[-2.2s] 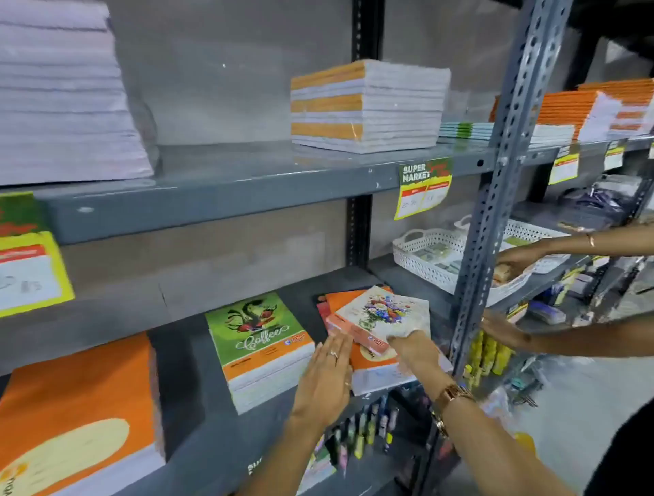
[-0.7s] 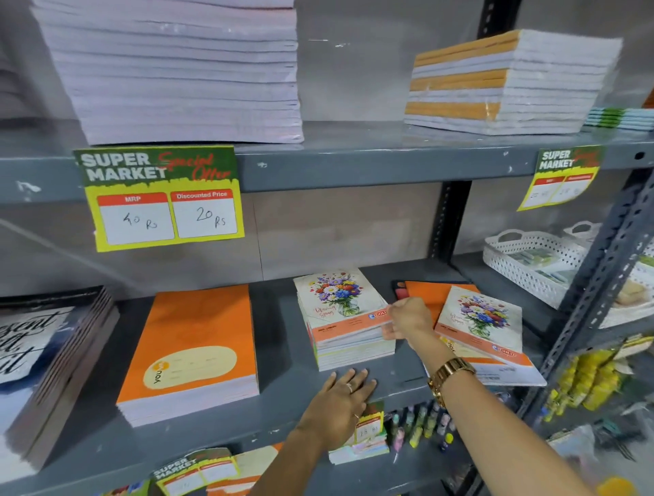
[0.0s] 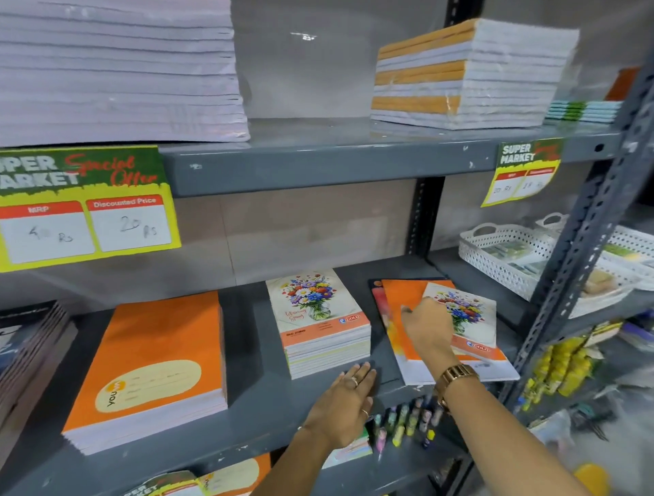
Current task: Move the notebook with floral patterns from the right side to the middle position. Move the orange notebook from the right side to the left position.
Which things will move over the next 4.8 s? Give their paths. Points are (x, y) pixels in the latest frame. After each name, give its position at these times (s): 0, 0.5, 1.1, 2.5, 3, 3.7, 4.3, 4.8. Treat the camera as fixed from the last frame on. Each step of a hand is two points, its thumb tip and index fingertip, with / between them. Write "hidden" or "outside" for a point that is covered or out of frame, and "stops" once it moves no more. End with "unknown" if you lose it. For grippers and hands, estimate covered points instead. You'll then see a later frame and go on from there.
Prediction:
floral cover notebook: (464, 318) (457, 315) (444, 287) (313, 298) stops
orange notebook: (411, 307) (411, 307) (411, 307) (411, 307) (445, 320) (453, 314) (453, 308) (340, 285)
left hand: (369, 393)/(373, 363) (403, 389)/(401, 354) (387, 396)/(385, 364) (338, 410)/(333, 376) (401, 383)/(394, 353) (416, 349)/(402, 329) (410, 335)/(417, 325) (297, 323)/(298, 309)
right hand: (406, 306)/(422, 313) (448, 331)/(494, 338) (463, 295)/(482, 291) (355, 297)/(378, 290) (458, 334)/(468, 334) (465, 347)/(492, 344) (492, 330)/(489, 334) (392, 309)/(384, 302)

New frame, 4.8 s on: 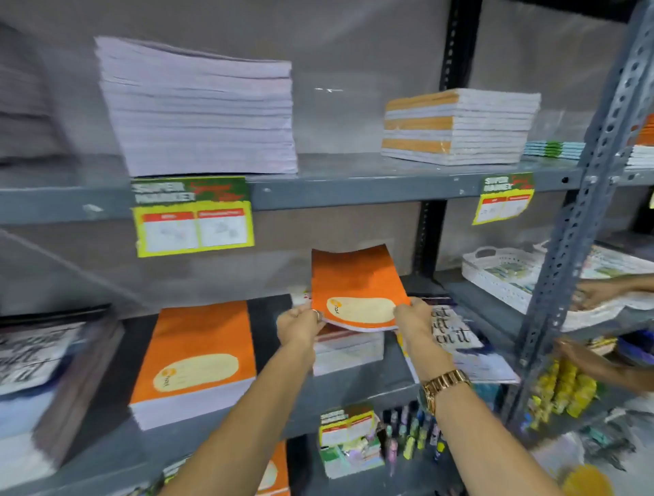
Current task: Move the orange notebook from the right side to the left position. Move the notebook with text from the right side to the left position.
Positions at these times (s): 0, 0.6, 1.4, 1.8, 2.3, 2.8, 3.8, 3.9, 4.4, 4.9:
orange notebook: (357, 287) (202, 321) (192, 344) (199, 343) stops
"Present is a gift" notebook: (455, 335) (455, 335) (455, 335) (455, 335) (455, 335) (439, 331) (428, 313) (416, 304) (287, 302) (113, 328)
left hand: (319, 321)/(320, 308) (157, 370)/(154, 360) (144, 394)/(138, 385) (225, 365)/(220, 352) (367, 356)/(360, 356) (419, 364)/(418, 375) (394, 347)/(397, 336) (382, 341)/(385, 326) (241, 345)/(247, 338) (33, 400)/(32, 389)
right hand: (399, 313)/(392, 307) (255, 336)/(248, 330) (236, 352)/(259, 346) (303, 332)/(313, 324) (438, 346)/(448, 340) (458, 358)/(495, 353) (467, 346)/(486, 344) (454, 333)/(472, 331) (330, 325)/(344, 318) (163, 342)/(190, 331)

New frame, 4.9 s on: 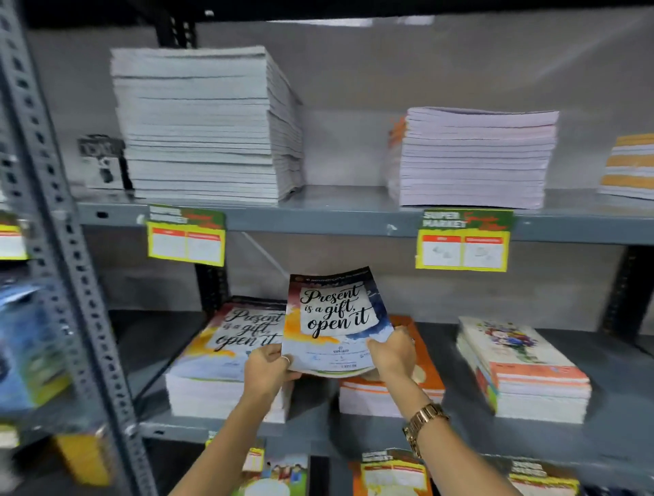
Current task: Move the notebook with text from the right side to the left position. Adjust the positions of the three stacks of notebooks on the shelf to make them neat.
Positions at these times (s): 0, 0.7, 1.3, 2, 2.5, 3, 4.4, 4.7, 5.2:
orange notebook: (417, 358) (417, 358) (417, 358) (417, 358) (417, 358) (417, 358) (384, 346) stops
"Present is a gift" notebook: (335, 320) (246, 334) stops
left hand: (287, 361)/(282, 353) (176, 360)/(190, 352) (206, 365)/(210, 347) (208, 372)/(213, 348) (207, 373)/(210, 347) (208, 372)/(210, 347) (368, 384)/(366, 355) stops
right hand: (371, 341)/(388, 337) (272, 365)/(279, 364) (253, 370)/(266, 346) (252, 419)/(268, 387) (257, 411)/(269, 380) (256, 376)/(275, 369) (415, 386)/(407, 369) (409, 437)/(415, 404) (404, 387)/(405, 365)

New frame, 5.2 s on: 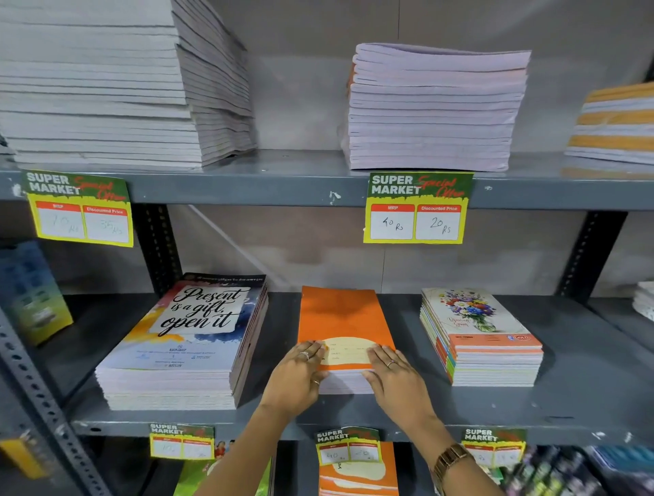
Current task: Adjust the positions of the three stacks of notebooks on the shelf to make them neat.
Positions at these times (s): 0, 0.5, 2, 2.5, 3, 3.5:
floral cover notebook: (477, 317) (477, 317) (452, 314) stops
left hand: (326, 367)/(325, 338) (377, 357)/(369, 330) (458, 359)/(455, 337) (451, 361)/(452, 323) (449, 362)/(452, 327) (447, 355)/(450, 334)
right hand: (361, 365)/(365, 342) (462, 355)/(462, 358) (537, 367)/(516, 329) (538, 360)/(517, 325) (542, 360)/(519, 329) (537, 353)/(520, 329)

